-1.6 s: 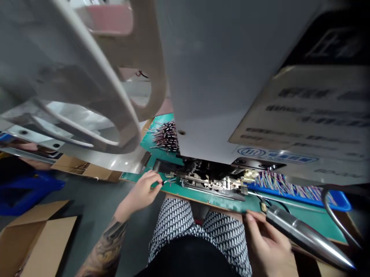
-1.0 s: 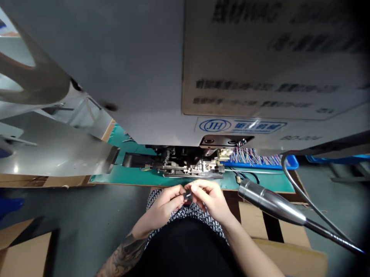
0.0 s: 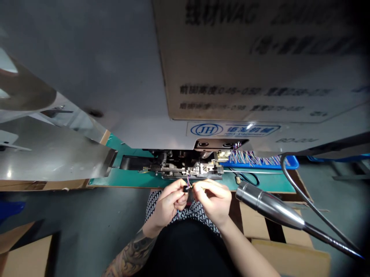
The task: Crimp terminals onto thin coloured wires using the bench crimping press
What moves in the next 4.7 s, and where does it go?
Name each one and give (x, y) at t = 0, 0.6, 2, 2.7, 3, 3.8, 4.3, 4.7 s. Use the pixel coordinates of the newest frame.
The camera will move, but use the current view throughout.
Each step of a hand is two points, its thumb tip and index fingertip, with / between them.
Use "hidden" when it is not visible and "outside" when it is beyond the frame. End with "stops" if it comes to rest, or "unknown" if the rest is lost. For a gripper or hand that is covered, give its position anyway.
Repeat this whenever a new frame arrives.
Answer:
left hand: (186, 188)/(184, 195) (182, 188)/(186, 192) (181, 185)/(186, 185) (187, 188)/(185, 195) (187, 187)/(185, 196) (186, 186)/(184, 195) (186, 184)/(188, 192) (182, 188)/(186, 190)
right hand: (195, 185)/(193, 193) (195, 186)/(193, 187) (190, 176)/(192, 186) (193, 186)/(190, 185) (193, 188)/(193, 190) (194, 186)/(195, 189) (196, 179)/(197, 186) (195, 184)/(197, 188)

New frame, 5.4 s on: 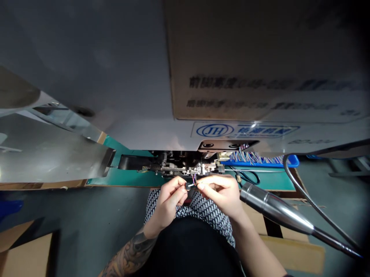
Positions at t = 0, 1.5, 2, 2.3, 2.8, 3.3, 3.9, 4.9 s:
left hand: (186, 184)/(184, 193) (187, 189)/(186, 197) (188, 190)/(185, 198) (188, 189)/(186, 199) (186, 185)/(187, 193) (183, 185)/(187, 185) (181, 183)/(185, 185) (185, 184)/(186, 192)
right hand: (198, 184)/(195, 184) (196, 191)/(198, 191) (195, 193)/(196, 193) (195, 185)/(195, 190) (197, 180)/(195, 182) (197, 175)/(197, 181) (195, 173)/(194, 179) (197, 177)/(194, 182)

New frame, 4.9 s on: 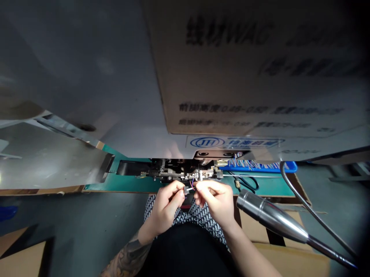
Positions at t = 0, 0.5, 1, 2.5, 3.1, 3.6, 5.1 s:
short cable with thin coloured wires: (190, 189) (189, 187) (189, 185) (192, 188) (192, 193) (190, 200) (193, 207)
left hand: (183, 190)/(184, 198) (185, 188)/(183, 197) (184, 189)/(186, 193) (188, 188)/(189, 198) (189, 197)/(195, 193) (188, 205)/(190, 201) (189, 205)/(190, 204)
right hand: (195, 183)/(192, 188) (194, 188)/(191, 187) (192, 177)/(193, 187) (193, 177)/(195, 192) (194, 187)/(191, 195) (201, 194)/(200, 186) (200, 196)/(201, 201)

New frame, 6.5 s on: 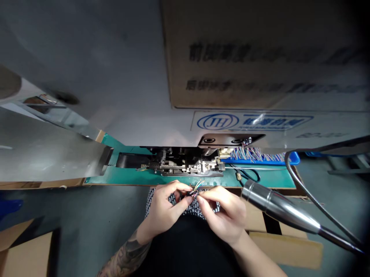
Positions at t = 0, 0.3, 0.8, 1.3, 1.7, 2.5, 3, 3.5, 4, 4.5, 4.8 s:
short cable with thin coloured wires: (194, 192) (195, 203) (190, 194) (192, 195) (193, 195) (192, 190) (191, 197) (191, 200) (192, 207) (196, 189) (197, 186)
left hand: (191, 196)/(191, 192) (192, 203)/(196, 201) (195, 202)/(193, 195) (196, 203)/(194, 197) (196, 203)/(191, 199) (192, 194)/(193, 190) (194, 201)/(192, 199) (194, 203)/(191, 203) (190, 205)/(196, 210) (191, 185)/(199, 188) (191, 184)/(201, 185)
right hand: (201, 198)/(200, 199) (199, 188)/(199, 193) (204, 193)/(203, 194) (198, 195)/(195, 194) (198, 194)/(196, 195) (197, 190)/(194, 191) (195, 195)/(196, 200) (196, 200)/(199, 204) (198, 203)/(200, 207) (195, 175)/(196, 185) (195, 171)/(207, 188)

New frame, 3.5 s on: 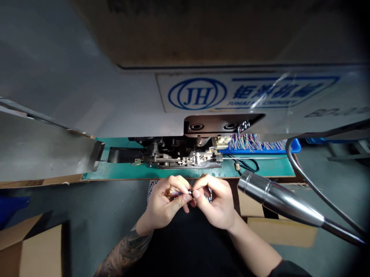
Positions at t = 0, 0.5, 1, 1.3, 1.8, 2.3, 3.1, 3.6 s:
short cable with thin coloured wires: (187, 192) (189, 199) (193, 181) (194, 178) (194, 177) (194, 177) (196, 204) (199, 210)
left hand: (191, 196)/(188, 195) (187, 197)/(192, 202) (188, 177)/(196, 180) (188, 176)/(198, 177) (188, 174)/(199, 174) (187, 172)/(198, 174) (196, 207)/(196, 181) (202, 215)/(203, 187)
right hand: (193, 192)/(195, 196) (195, 195)/(197, 199) (191, 167)/(193, 177) (191, 164)/(204, 180) (192, 161)/(205, 176) (192, 160)/(205, 176) (194, 186)/(197, 196) (196, 188)/(199, 195)

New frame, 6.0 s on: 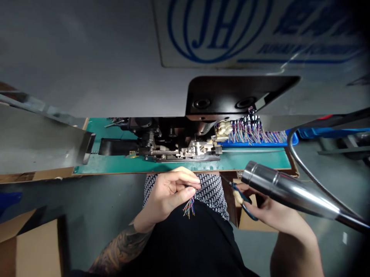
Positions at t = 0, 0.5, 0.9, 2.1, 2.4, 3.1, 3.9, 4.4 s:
short cable with thin coloured wires: (188, 202) (183, 209) (184, 211) (185, 209) (184, 208) (182, 209) (177, 209) (170, 209)
dark-handled scissors with tape wrap: (242, 199) (223, 200) (220, 199) (219, 198) (218, 196) (215, 196) (206, 200) (212, 197)
left hand: (196, 191)/(201, 185) (199, 188)/(200, 192) (198, 190)/(199, 194) (196, 188)/(199, 193) (194, 186)/(197, 192) (194, 186)/(194, 194) (190, 186)/(190, 195) (187, 185)/(187, 195)
right hand: (240, 195)/(240, 189) (229, 207)/(224, 193) (226, 205)/(220, 192) (225, 202)/(219, 189) (222, 203)/(215, 189) (220, 204)/(214, 189) (205, 205)/(203, 197) (214, 202)/(210, 193)

